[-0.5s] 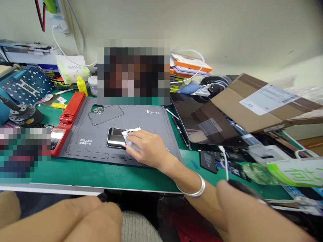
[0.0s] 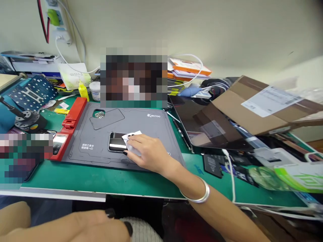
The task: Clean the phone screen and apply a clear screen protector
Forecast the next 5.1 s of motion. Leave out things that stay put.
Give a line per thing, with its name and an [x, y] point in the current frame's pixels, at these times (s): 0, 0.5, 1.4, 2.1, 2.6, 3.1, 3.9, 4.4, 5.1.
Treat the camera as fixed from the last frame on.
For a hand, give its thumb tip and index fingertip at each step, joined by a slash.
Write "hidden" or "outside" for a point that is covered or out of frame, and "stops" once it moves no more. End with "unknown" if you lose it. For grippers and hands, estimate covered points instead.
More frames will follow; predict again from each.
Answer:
white cleaning wipe: [132, 139] [124, 145] [120, 144] [160, 141] [171, 133] stops
clear screen protector with black border: [107, 119] [107, 119] [107, 119] [107, 118] [122, 127] [130, 142] [129, 144] stops
right hand: [126, 151]/[127, 146] [119, 164]/[114, 147] [116, 166]/[113, 147] [156, 128]/[153, 126] [144, 136]/[144, 112] [144, 149]/[138, 131] [145, 151]/[136, 141] [146, 151]/[138, 142] [146, 151]/[139, 142]

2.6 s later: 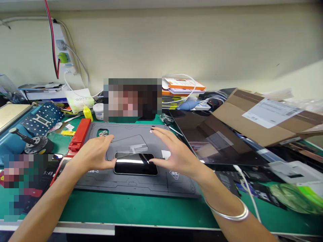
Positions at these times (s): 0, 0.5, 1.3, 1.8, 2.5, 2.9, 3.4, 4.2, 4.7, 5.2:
clear screen protector with black border: [128, 146] [137, 161] [136, 163] stops
left hand: [114, 157]/[113, 139] [122, 168]/[125, 151] [121, 171]/[124, 152] [121, 171]/[125, 151] [121, 171]/[124, 154] [121, 172]/[122, 156] [121, 172]/[122, 156] [120, 173]/[124, 154] stops
right hand: [151, 157]/[149, 133] [153, 171]/[144, 151] [154, 172]/[144, 161] [155, 172]/[146, 162] [155, 172]/[147, 162] [156, 173]/[148, 163] [155, 173]/[148, 164] [155, 173]/[148, 164] [154, 172]/[148, 165] [158, 172]/[150, 158]

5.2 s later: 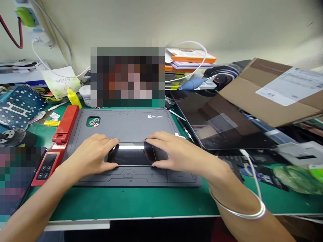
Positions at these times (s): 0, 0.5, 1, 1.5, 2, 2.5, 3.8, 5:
clear screen protector with black border: [131, 153] [130, 152] [130, 154] [130, 155] [130, 155] [129, 153] [130, 153] [144, 122]
left hand: [114, 163]/[117, 144] [114, 163]/[118, 146] [115, 164]/[116, 147] [114, 166]/[115, 150] [114, 165]/[116, 150] [113, 165]/[115, 150] [115, 164]/[116, 150] [111, 167]/[112, 148]
right hand: [154, 162]/[146, 147] [153, 162]/[146, 149] [146, 165]/[138, 147] [146, 164]/[139, 147] [148, 162]/[139, 147] [152, 160]/[141, 151] [153, 161]/[139, 153] [161, 133]/[159, 124]

